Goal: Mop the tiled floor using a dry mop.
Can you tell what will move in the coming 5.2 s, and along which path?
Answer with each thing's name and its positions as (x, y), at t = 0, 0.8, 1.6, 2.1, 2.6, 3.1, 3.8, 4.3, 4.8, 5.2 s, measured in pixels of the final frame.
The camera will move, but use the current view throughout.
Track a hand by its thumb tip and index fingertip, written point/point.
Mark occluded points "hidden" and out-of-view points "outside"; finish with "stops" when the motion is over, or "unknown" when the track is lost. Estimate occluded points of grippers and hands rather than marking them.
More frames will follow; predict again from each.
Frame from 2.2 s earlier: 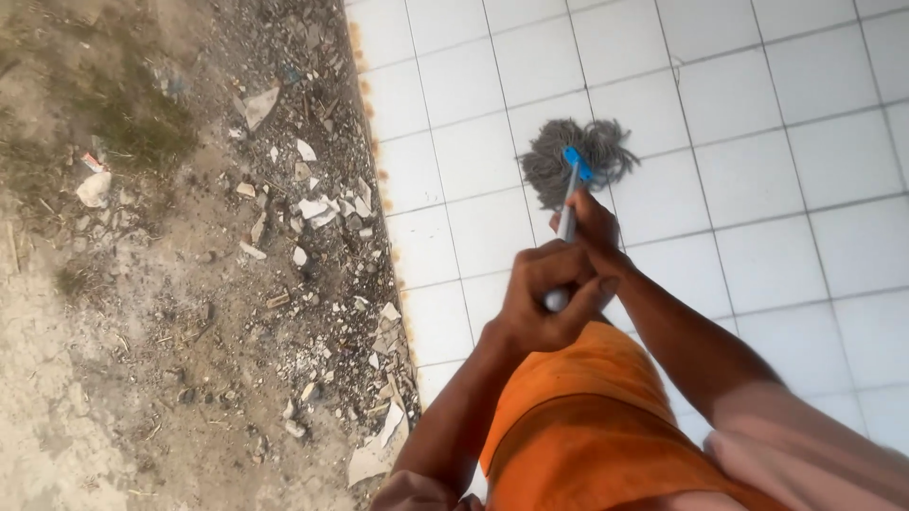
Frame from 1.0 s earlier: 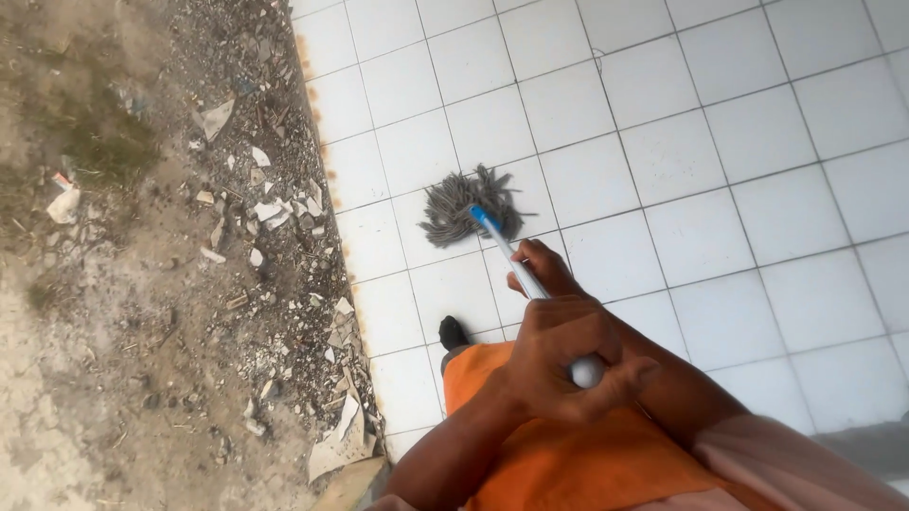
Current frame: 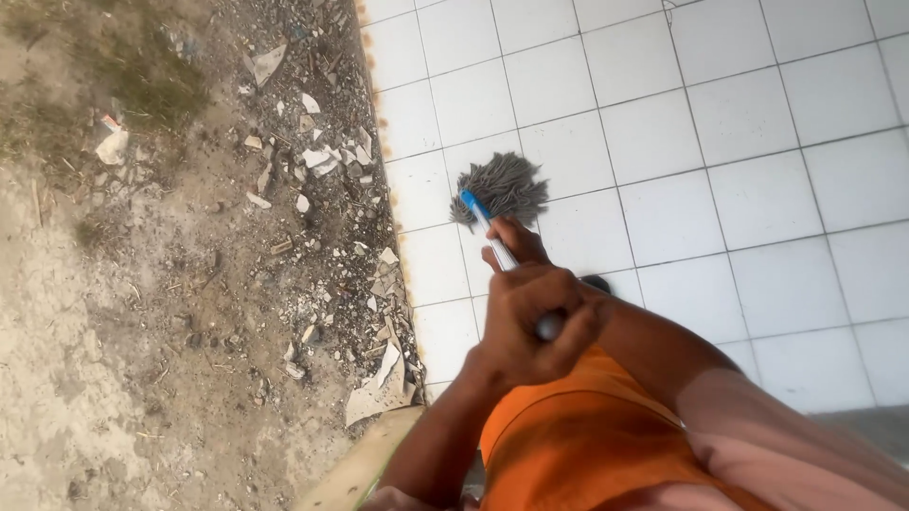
gray string mop with blue connector: (480, 209) (608, 190) (674, 208) (513, 298) (546, 329) (755, 315) (631, 382) (687, 477) outside outside
left hand: (593, 304)/(574, 325) (849, 361)/(810, 369) (721, 354)/(690, 374) (553, 416)/(534, 446) (812, 477)/(769, 473) outside outside outside outside outside
right hand: (486, 252)/(494, 228) (626, 248)/(634, 233) (616, 256)/(632, 243) (503, 314)/(514, 301) (568, 355)/(573, 331) (730, 341)/(747, 328) (586, 369)/(604, 369) (707, 395)/(694, 419) outside (795, 405)/(809, 402)

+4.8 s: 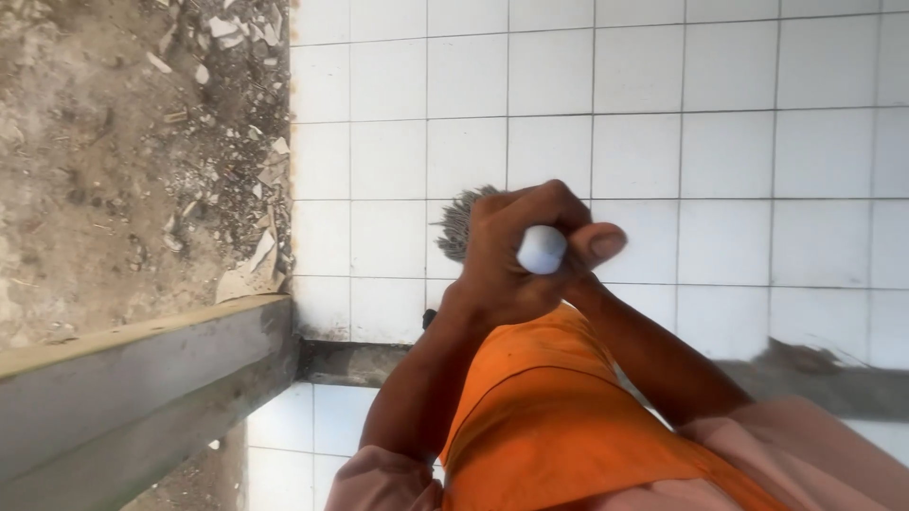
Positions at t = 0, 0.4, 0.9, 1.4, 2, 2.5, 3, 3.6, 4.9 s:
gray string mop with blue connector: (460, 227) (531, 280) (315, 303) (295, 325) (379, 440) outside outside (258, 491) (292, 476)
left hand: (617, 236)/(582, 243) (388, 287)/(396, 318) (157, 387)/(193, 403) (341, 370)/(327, 389) outside outside outside outside outside
right hand: (622, 223)/(586, 247) (487, 285)/(498, 284) (324, 325)/(334, 315) (356, 334)/(370, 344) (404, 416)/(432, 399) (356, 461)/(349, 446) (334, 480)/(343, 471) (307, 465)/(308, 458) (338, 449)/(327, 430)

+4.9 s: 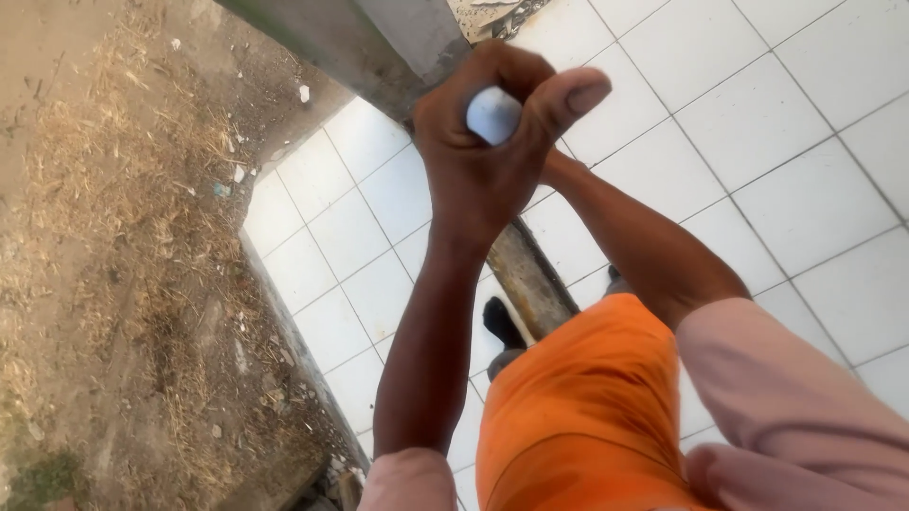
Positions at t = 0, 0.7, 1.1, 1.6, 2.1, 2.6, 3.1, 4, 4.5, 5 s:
gray string mop with blue connector: (493, 115) (736, 304) (627, 294) (744, 428) outside outside outside outside outside outside
left hand: (582, 96)/(551, 97) outside/(907, 171) (662, 496)/(645, 504) outside outside outside unknown
right hand: (474, 168)/(480, 146) (643, 225)/(654, 237) (570, 283)/(566, 275) (657, 399)/(677, 396) outside outside outside outside outside outside

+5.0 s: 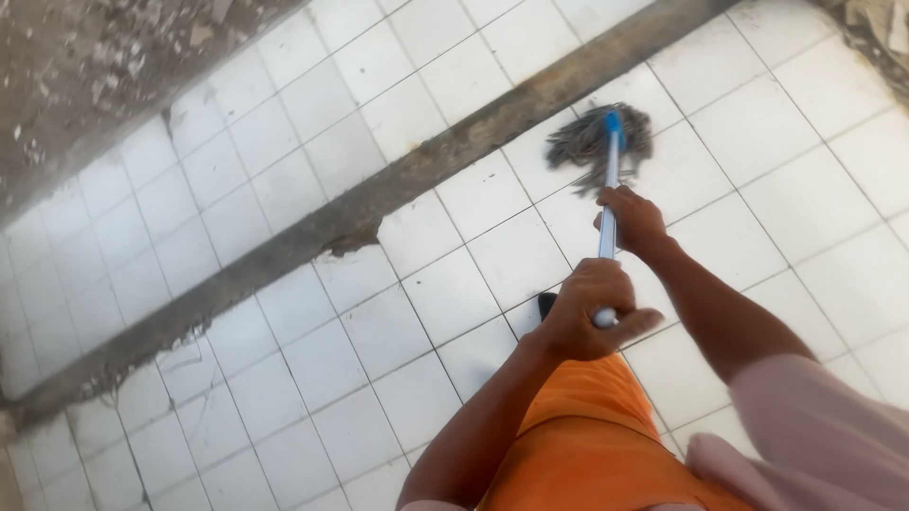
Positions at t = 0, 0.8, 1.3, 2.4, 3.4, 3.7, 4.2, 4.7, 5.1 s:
gray string mop with blue connector: (612, 142) (372, 393) (506, 337) (535, 425) (741, 323) (820, 327) (673, 501) outside outside
left hand: (656, 318)/(613, 325) outside (808, 458)/(739, 463) outside outside outside outside outside outside
right hand: (599, 221)/(603, 209) (429, 398)/(430, 379) (558, 354)/(549, 343) (566, 436)/(551, 396) (721, 339)/(707, 334) (728, 341)/(731, 326) (636, 446)/(621, 433) outside (702, 489)/(711, 478)

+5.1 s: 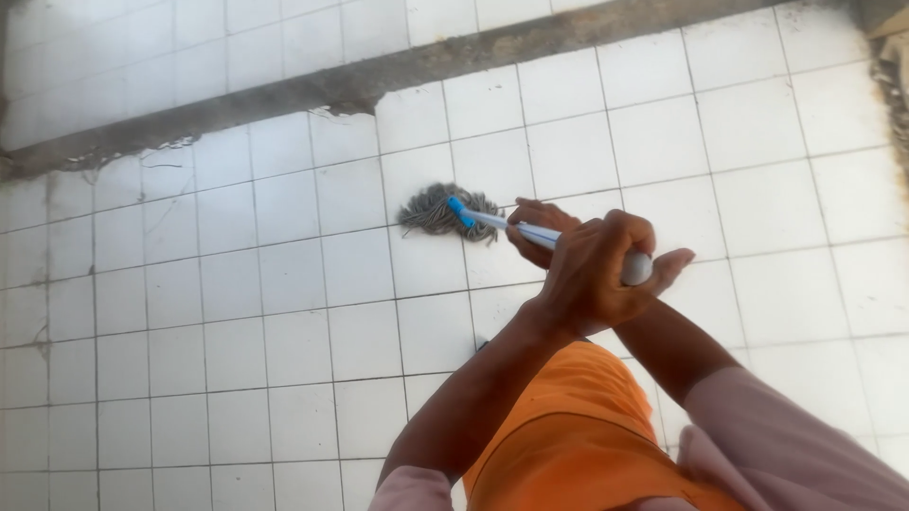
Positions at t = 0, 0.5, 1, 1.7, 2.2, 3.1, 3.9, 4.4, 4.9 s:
gray string mop with blue connector: (469, 214) (671, 220) (581, 285) (605, 411) (808, 382) (514, 432) (450, 459) (560, 498) (599, 406)
left hand: (690, 265)/(645, 245) (729, 306)/(713, 305) (571, 369)/(558, 374) (871, 510)/(858, 493) outside outside outside outside outside
right hand: (504, 231)/(517, 231) (634, 250)/(636, 239) (546, 272)/(538, 276) (642, 379)/(625, 360) (787, 386)/(784, 385) (515, 413)/(522, 409) (487, 408)/(492, 411) (577, 453)/(579, 452) (606, 366)/(598, 362)

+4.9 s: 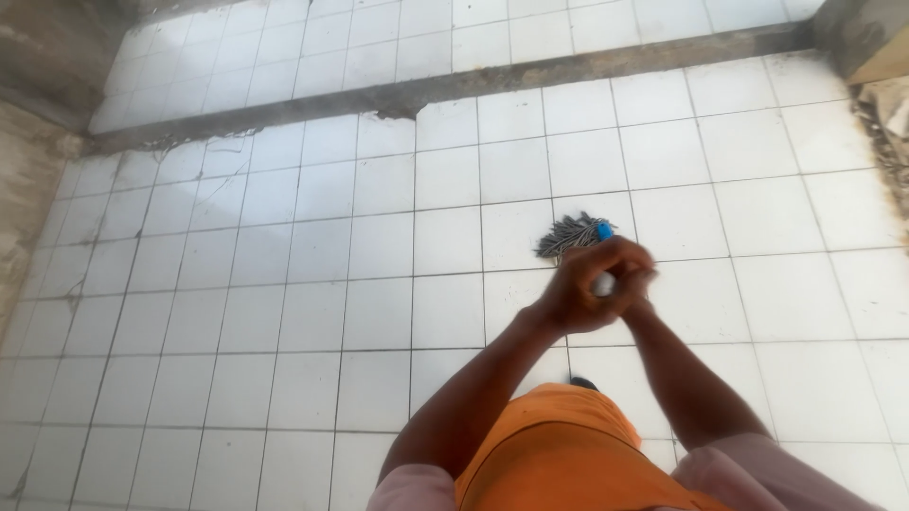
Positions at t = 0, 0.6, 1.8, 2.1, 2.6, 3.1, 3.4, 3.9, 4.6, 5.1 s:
gray string mop with blue connector: (594, 233) (442, 252) (701, 248) (718, 243) (597, 317) (434, 398) (514, 393) (689, 369) (584, 408) (399, 471)
left hand: (652, 280)/(653, 273) (532, 205)/(525, 193) (888, 343)/(908, 307) (787, 314)/(816, 313) (568, 348)/(575, 338) (529, 398)/(533, 375) (773, 442)/(778, 404) outside (649, 452)/(620, 435) (516, 506)/(465, 503)
right hand: (603, 246)/(597, 250) (478, 242)/(481, 238) (682, 269)/(686, 264) (674, 277)/(683, 265) (533, 304)/(542, 290) (464, 357)/(456, 347) (555, 371)/(562, 364) (703, 347)/(701, 349) (557, 367)/(560, 373) (416, 426)/(446, 428)

